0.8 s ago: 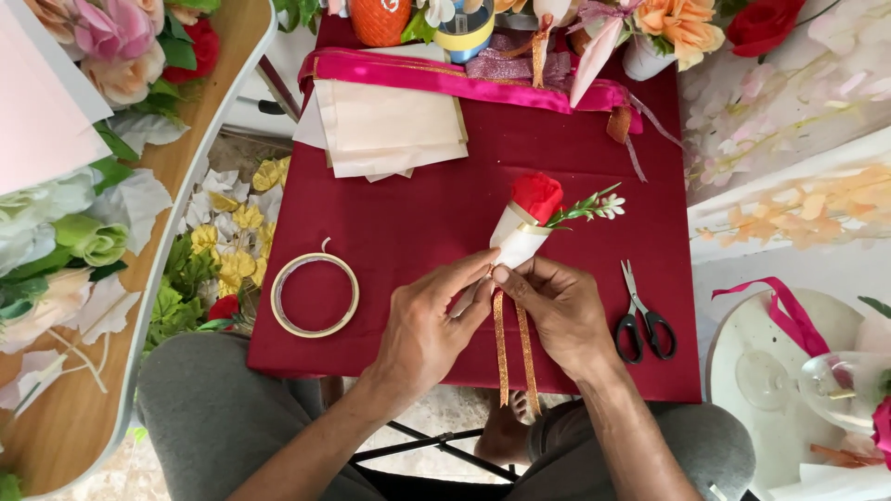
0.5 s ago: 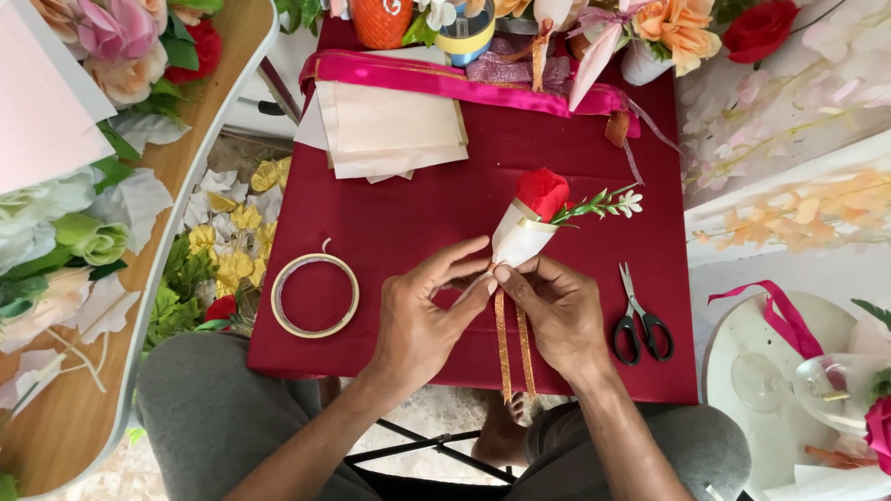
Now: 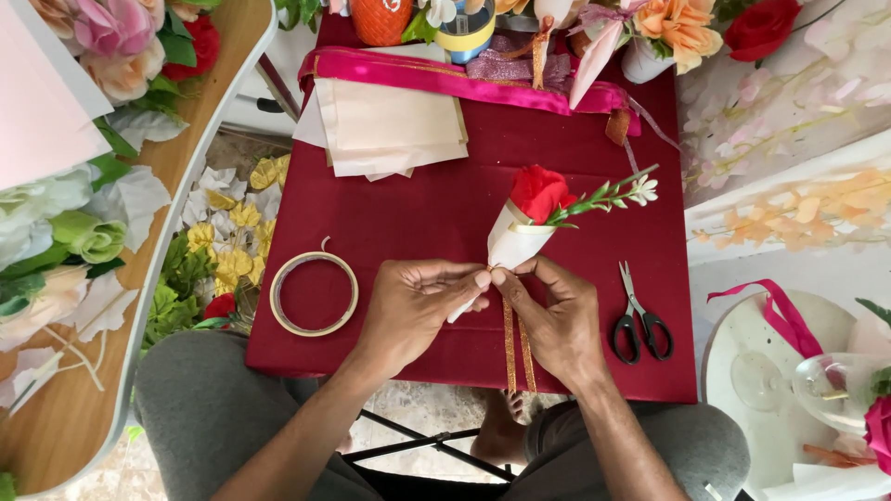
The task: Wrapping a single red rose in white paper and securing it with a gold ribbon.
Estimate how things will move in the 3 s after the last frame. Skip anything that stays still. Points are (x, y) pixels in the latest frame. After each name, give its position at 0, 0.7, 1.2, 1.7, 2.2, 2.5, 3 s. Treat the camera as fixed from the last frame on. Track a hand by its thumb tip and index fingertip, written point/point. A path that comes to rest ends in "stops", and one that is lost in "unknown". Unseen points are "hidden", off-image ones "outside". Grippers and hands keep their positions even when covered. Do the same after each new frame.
red rose wrapped in white paper with gold ribbon: (525, 223) (522, 229) (519, 223) (529, 220) (536, 213) (532, 209) (508, 192)
left hand: (494, 281)/(492, 265) (501, 296)/(504, 265) (479, 282)/(494, 260) (480, 272)/(489, 255) (472, 266)/(484, 244) (462, 257)/(476, 239) (450, 243)/(448, 222)
right hand: (499, 276)/(494, 277) (502, 285)/(490, 282) (500, 284)/(493, 279) (501, 286)/(496, 278) (489, 298)/(487, 291) (498, 304)/(505, 296) (526, 341)/(516, 322)

